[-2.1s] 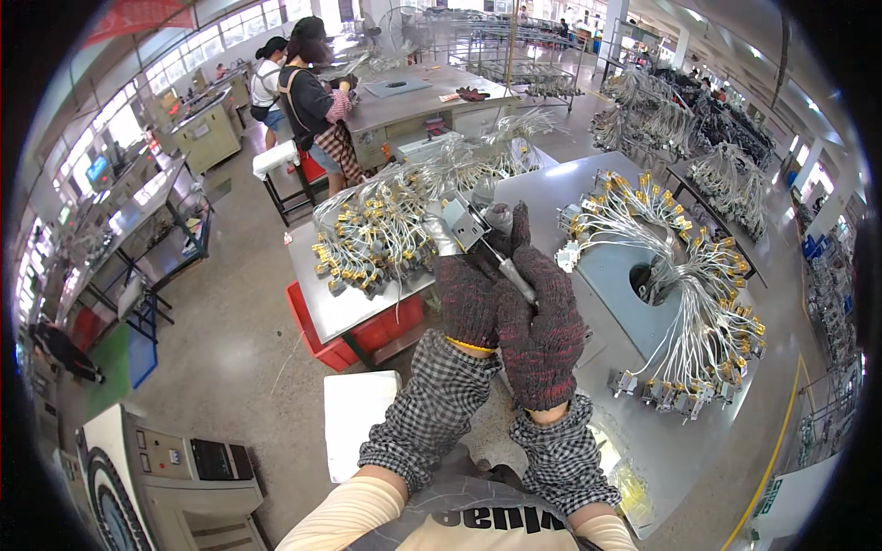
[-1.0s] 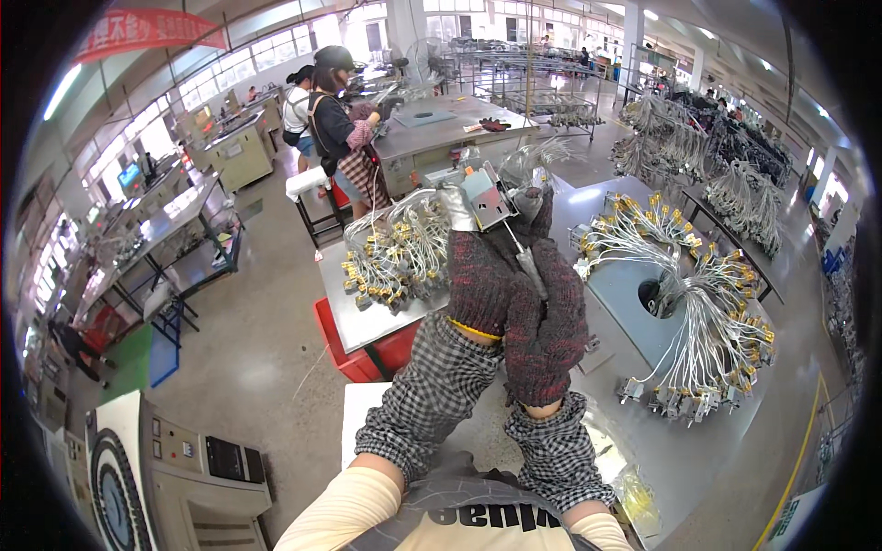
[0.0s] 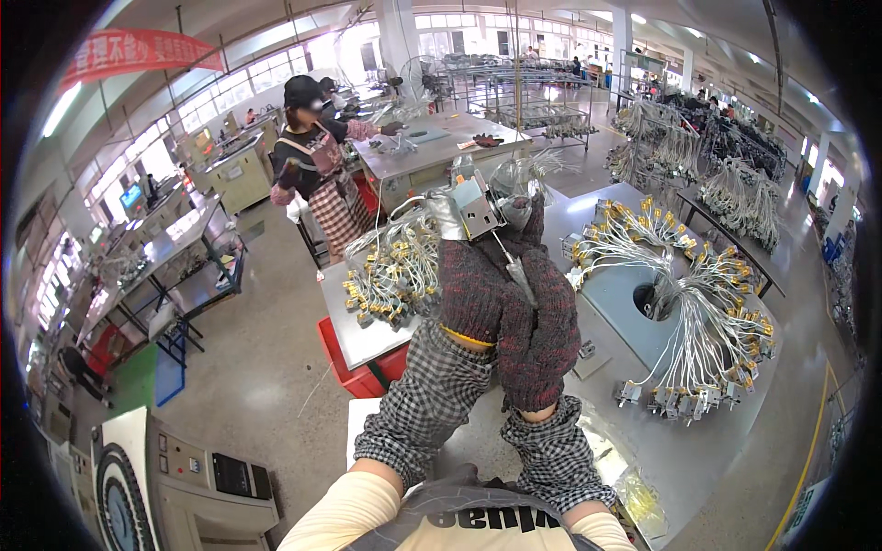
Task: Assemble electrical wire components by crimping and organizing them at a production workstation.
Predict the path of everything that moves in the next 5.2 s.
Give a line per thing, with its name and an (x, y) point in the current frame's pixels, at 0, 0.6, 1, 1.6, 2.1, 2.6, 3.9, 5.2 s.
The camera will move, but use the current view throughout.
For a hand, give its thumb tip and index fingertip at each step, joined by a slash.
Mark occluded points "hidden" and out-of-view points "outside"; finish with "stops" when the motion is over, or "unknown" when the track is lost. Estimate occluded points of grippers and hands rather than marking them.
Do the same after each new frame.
metal thermostat box with thin wire: (475, 205) (555, 66) (585, 32) (599, 28) (646, 22) (836, 156) hidden hidden
gray-handled screwdriver: (517, 270) (607, 182) (629, 149) (635, 150) (673, 155) (823, 276) (819, 315) (826, 328)
left hand: (440, 213)/(486, 193) (487, 70)/(569, 65) outside/(633, 14) outside/(641, 11) outside/(692, 25) unknown
right hand: (516, 295)/(534, 260) (598, 215)/(630, 165) (623, 190)/(654, 143) (628, 189)/(660, 141) (643, 188)/(691, 145) (801, 303)/(835, 277) (772, 335)/(841, 342) (789, 346)/(845, 345)

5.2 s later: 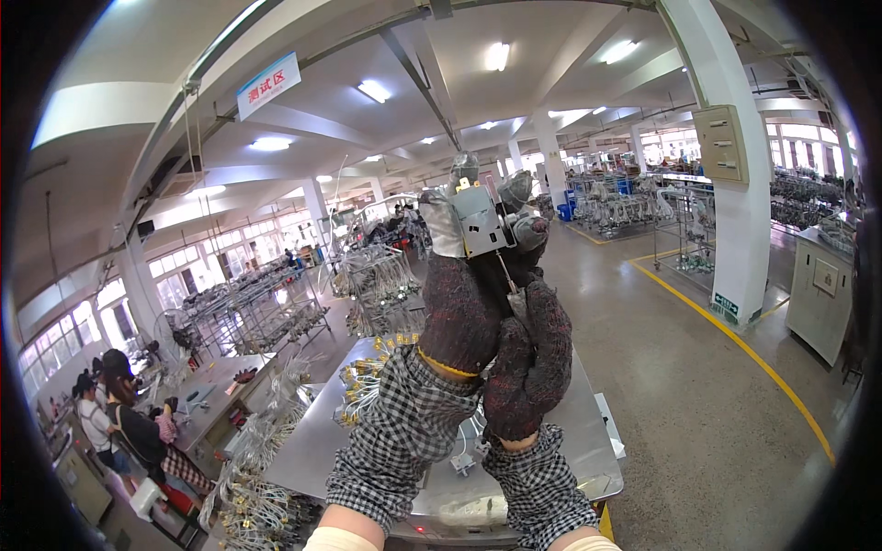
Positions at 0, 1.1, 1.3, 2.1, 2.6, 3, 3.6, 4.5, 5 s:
left hand: (419, 207)/(503, 202) (436, 218)/(499, 204) (444, 212)/(502, 193) (430, 211)/(500, 198) (420, 203)/(506, 195) (421, 209)/(505, 202) (415, 209)/(501, 202) (435, 210)/(507, 197) (440, 211)/(510, 199)

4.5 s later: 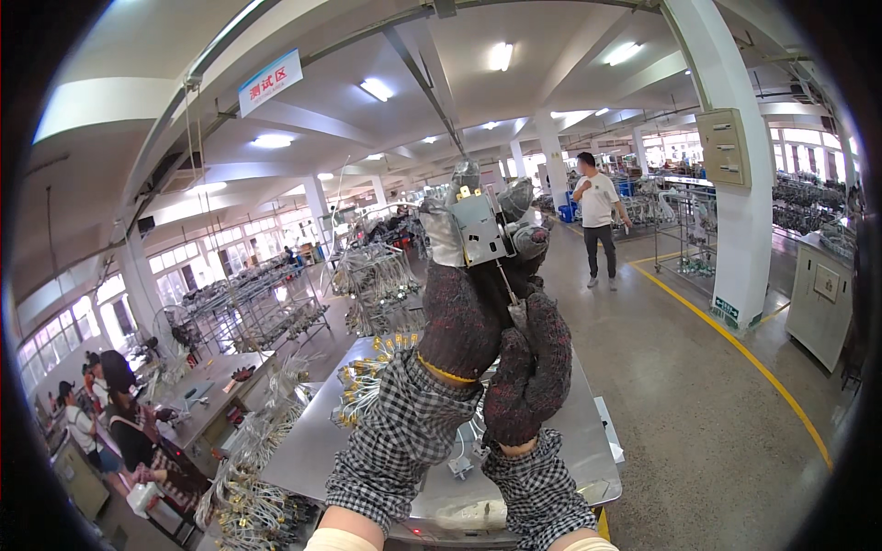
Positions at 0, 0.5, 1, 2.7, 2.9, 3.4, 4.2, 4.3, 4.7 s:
metal thermostat box with thin wire: (480, 229) (482, 227) (482, 227) (474, 233) (477, 234) (469, 240) (457, 257) (456, 257) (442, 272)
gray-handled screwdriver: (517, 310) (519, 308) (519, 308) (513, 297) (517, 295) (512, 294) (498, 304) (495, 305) (486, 312)
left hand: (436, 215)/(509, 203) (441, 216)/(512, 204) (437, 220)/(506, 208) (445, 241)/(491, 219) (452, 242)/(495, 220) (421, 241)/(491, 220) (425, 256)/(480, 242) (416, 258)/(480, 245) (424, 274)/(455, 256)
right hand: (508, 335)/(533, 302) (520, 334)/(536, 298) (510, 333)/(535, 299) (506, 323)/(532, 286) (511, 323)/(534, 287) (508, 317)/(525, 285) (497, 323)/(508, 295) (496, 322)/(510, 294) (485, 331)/(499, 299)

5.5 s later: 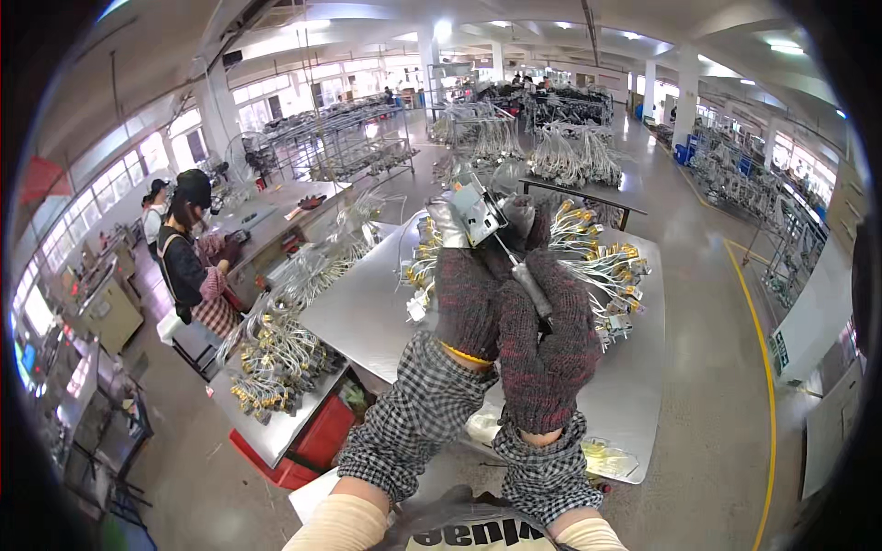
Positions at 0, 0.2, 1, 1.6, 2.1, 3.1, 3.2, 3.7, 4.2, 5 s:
metal thermostat box with thin wire: (478, 214) (478, 212) (512, 185) (616, 114) (639, 119) (676, 146) (692, 174) (818, 257) (824, 273) (772, 226)
gray-handled screwdriver: (522, 274) (524, 276) (555, 269) (627, 234) (646, 240) (670, 263) (677, 287) (777, 390) (768, 407) (734, 346)
left hand: (431, 219)/(496, 212) (431, 218)/(496, 207) (455, 176)/(536, 172) (563, 67)/(648, 83) (566, 65)/(671, 107) (617, 94)/(700, 113) (612, 99)/(724, 138) (790, 186)/(844, 236) (784, 179)/(851, 264) (729, 154)/(808, 238)
right hand: (509, 296)/(536, 263) (514, 294)/(541, 263) (547, 287)/(576, 253) (594, 274)/(647, 226) (627, 269)/(670, 233) (642, 283)/(696, 263) (644, 305)/(697, 287) (747, 396)/(796, 397) (742, 425)/(789, 409) (709, 362)/(754, 348)

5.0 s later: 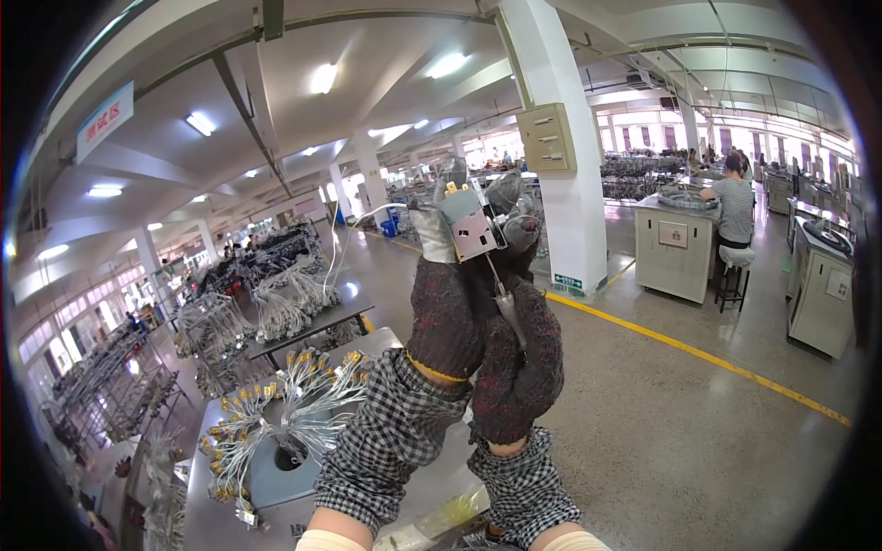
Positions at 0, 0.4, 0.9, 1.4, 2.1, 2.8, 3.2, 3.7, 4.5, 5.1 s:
metal thermostat box with thin wire: (470, 225) (470, 226) (468, 225) (467, 225) (468, 223) (469, 225) (471, 228) (456, 237) (445, 260) (443, 271)
gray-handled screwdriver: (506, 304) (509, 308) (507, 307) (508, 308) (508, 307) (507, 307) (508, 310) (501, 307) (494, 321) (492, 325)
left hand: (415, 211)/(501, 206) (413, 214)/(490, 206) (412, 213)/(486, 205) (409, 212)/(487, 203) (410, 205)/(499, 199) (401, 211)/(492, 196) (394, 221)/(491, 206) (400, 232)/(478, 214) (395, 261)/(466, 235) (400, 271)/(463, 254)
right hand: (500, 328)/(519, 292) (501, 329)/(523, 294) (499, 329)/(521, 293) (500, 328)/(519, 293) (502, 328)/(523, 292) (502, 330)/(524, 293) (504, 331)/(525, 295) (494, 332)/(517, 294) (492, 340)/(509, 304) (486, 344)/(506, 314)

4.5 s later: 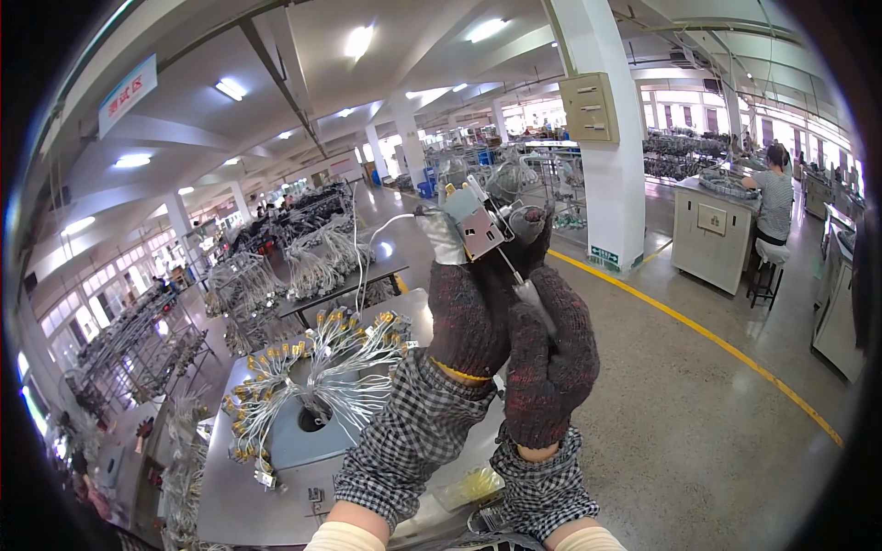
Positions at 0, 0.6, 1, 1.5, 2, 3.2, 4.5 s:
metal thermostat box with thin wire: (475, 222) (474, 233) (474, 238) (480, 237) (519, 167) (502, 174) (501, 175)
gray-handled screwdriver: (526, 292) (524, 297) (523, 301) (529, 301) (561, 261) (543, 263) (545, 266)
left hand: (420, 220)/(500, 196) (426, 231)/(497, 216) (428, 233)/(496, 216) (437, 235)/(501, 220) (422, 154)/(543, 139) (437, 153)/(522, 137) (430, 155)/(529, 140)
right hand: (522, 313)/(543, 275) (516, 317)/(540, 286) (516, 320)/(538, 290) (520, 316)/(548, 288) (550, 286)/(583, 245) (543, 286)/(564, 248) (536, 288)/(566, 251)

